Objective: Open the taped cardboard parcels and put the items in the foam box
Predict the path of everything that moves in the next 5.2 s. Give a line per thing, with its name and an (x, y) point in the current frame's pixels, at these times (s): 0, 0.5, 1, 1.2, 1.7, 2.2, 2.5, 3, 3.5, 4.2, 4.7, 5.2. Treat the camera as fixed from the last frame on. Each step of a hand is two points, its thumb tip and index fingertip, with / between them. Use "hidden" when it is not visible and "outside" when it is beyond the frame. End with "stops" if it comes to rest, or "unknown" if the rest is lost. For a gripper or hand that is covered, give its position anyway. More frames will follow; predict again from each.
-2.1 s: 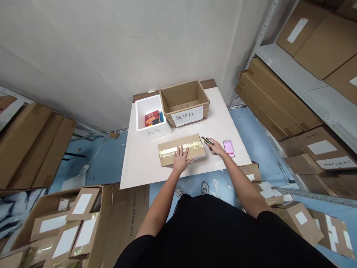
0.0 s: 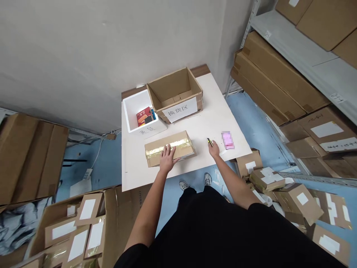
taped cardboard parcel: (170, 148) (166, 146) (168, 148) (169, 148) (171, 149) (170, 150) (169, 150) (157, 155) (143, 159) (147, 157) (142, 156) (131, 159)
blue book: hidden hidden hidden hidden hidden (157, 156) (157, 156) (157, 156) (157, 156) (147, 163) (136, 167) (118, 150)
translucent white wrapping bag: hidden hidden hidden hidden hidden (158, 157) (158, 157) (158, 157) (158, 157) (151, 165) (143, 166) (124, 160)
left hand: (180, 156)/(175, 147) (162, 149)/(155, 139) (163, 154)/(150, 148) (162, 153)/(151, 148) (152, 150)/(157, 152) (148, 157)/(147, 148) (155, 163)/(158, 167) (151, 182)/(150, 181) (142, 184)/(144, 183) (144, 184)/(147, 181) (138, 181)/(140, 179) (126, 182)/(128, 181)
right hand: (207, 144)/(210, 141) (180, 145)/(183, 139) (173, 134)/(178, 127) (171, 136)/(178, 128) (164, 147)/(177, 134) (179, 145)/(186, 139) (178, 144)/(184, 135) (158, 148)/(162, 139) (141, 164)/(133, 156) (150, 165)/(141, 155) (140, 163)/(136, 161) (121, 146)/(127, 141)

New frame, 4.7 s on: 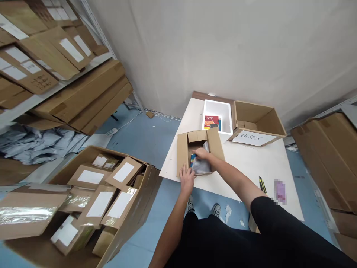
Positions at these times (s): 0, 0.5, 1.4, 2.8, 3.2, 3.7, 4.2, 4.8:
taped cardboard parcel: (199, 153) (190, 151) stops
blue book: (198, 162) (223, 143) (238, 165) (235, 169) (244, 165) (272, 142) (285, 134) (275, 135)
translucent white wrapping bag: (201, 164) (217, 154) (241, 165) (214, 161) stops
left hand: (195, 176)/(196, 175) (184, 170)/(185, 170) (232, 182)/(232, 172) unknown
right hand: (197, 159)/(193, 155) (227, 142)/(231, 140) (238, 178)/(241, 176) (239, 184)/(237, 174) (251, 174)/(251, 166) (302, 165)/(294, 146) (299, 164)/(295, 141) (306, 156)/(297, 141)

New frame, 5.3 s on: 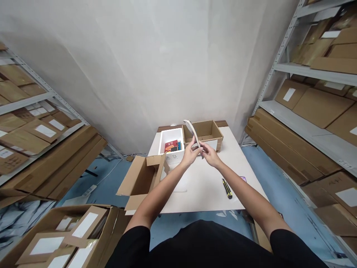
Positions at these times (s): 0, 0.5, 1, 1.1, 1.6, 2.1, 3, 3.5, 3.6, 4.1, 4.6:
taped cardboard parcel: (143, 181) (143, 181) (143, 181) (143, 181) (143, 181) (143, 181) (143, 181) (143, 181) (143, 181) (154, 179) (173, 182)
blue book: (194, 135) (195, 137) (189, 139) (186, 138) (174, 146) stops
translucent white wrapping bag: (179, 182) (179, 182) (179, 182) (179, 182) (179, 182) (179, 182) (189, 187) (168, 166) (154, 162) (148, 182) (165, 186)
left hand: (202, 148)/(195, 135) (188, 148)/(187, 133) (176, 144)/(174, 133) (171, 142)/(170, 132) (162, 136)/(159, 131) (176, 157)/(174, 150) (189, 195)/(190, 191) (148, 188)/(152, 182) (135, 185)/(140, 180) (145, 202)/(145, 199) (162, 207)/(162, 208)
right hand: (199, 152)/(197, 142) (210, 146)/(210, 135) (196, 143)/(197, 134) (191, 141)/(192, 133) (179, 137)/(183, 132) (190, 157)/(191, 151) (190, 193)/(192, 186) (171, 170)/(173, 166) (157, 168)/(159, 163) (154, 192)/(153, 179) (182, 203)/(181, 202)

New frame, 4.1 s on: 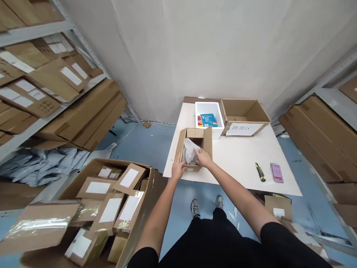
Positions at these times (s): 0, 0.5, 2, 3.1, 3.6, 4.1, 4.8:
taped cardboard parcel: (193, 149) (216, 155) hidden hidden hidden hidden hidden
translucent white wrapping bag: (191, 151) (210, 158) hidden hidden hidden hidden hidden
taped cardboard parcel with white labels: (40, 225) hidden hidden (69, 218) (75, 219) (75, 217) (146, 154)
left hand: (186, 168)/(186, 166) (207, 176)/(207, 177) (285, 193)/(290, 184) (68, 236)/(42, 236) (54, 239)/(38, 241) (53, 251)/(44, 242) (134, 186)/(135, 174)
right hand: (197, 162)/(194, 149) (226, 177)/(225, 175) (309, 206)/(312, 193) (87, 208)/(70, 204) (66, 210)/(49, 207) (68, 214)/(59, 215) (158, 169)/(154, 164)

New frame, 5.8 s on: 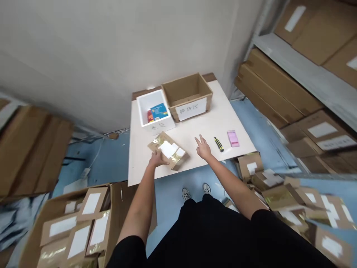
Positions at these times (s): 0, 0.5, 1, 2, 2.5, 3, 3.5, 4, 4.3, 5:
yellow and black utility knife: (219, 144) (219, 143) (209, 145) (183, 152) (195, 147) (186, 132) (189, 147) (189, 150) (191, 148) (188, 145)
taped cardboard parcel with white labels: (168, 151) (174, 147) (175, 147) (174, 146) (176, 146) (169, 148) stops
left hand: (170, 163)/(161, 150) (173, 161)/(166, 142) (176, 162)/(168, 143) (174, 156)/(168, 140) (172, 162)/(182, 151) (177, 160)/(174, 147) (176, 160)/(173, 146) (176, 161)/(172, 147) (177, 160)/(172, 147) (178, 159)/(172, 146)
right hand: (200, 149)/(196, 139) (219, 147)/(220, 142) unknown

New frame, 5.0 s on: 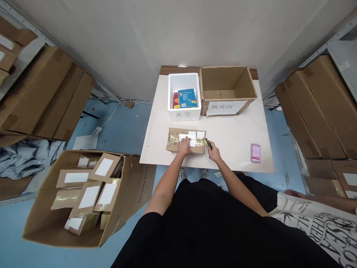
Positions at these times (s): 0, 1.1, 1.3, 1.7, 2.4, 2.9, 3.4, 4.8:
yellow and black utility knife: (209, 144) (208, 147) (208, 149) (212, 148) (208, 144) (208, 144) (209, 144) (203, 123)
left hand: (195, 155)/(191, 140) (195, 155)/(191, 140) (195, 154)/(191, 139) (195, 154)/(191, 141) (190, 145)/(189, 131) (190, 141)/(189, 133) (189, 142)/(188, 133) (196, 157)/(191, 143)
right hand: (209, 147)/(209, 141) (208, 149)/(208, 143) (208, 152)/(207, 146) (209, 150)/(213, 144) (202, 146)/(210, 141) (203, 145)/(209, 141) (204, 147)/(210, 141) (196, 133)/(204, 121)

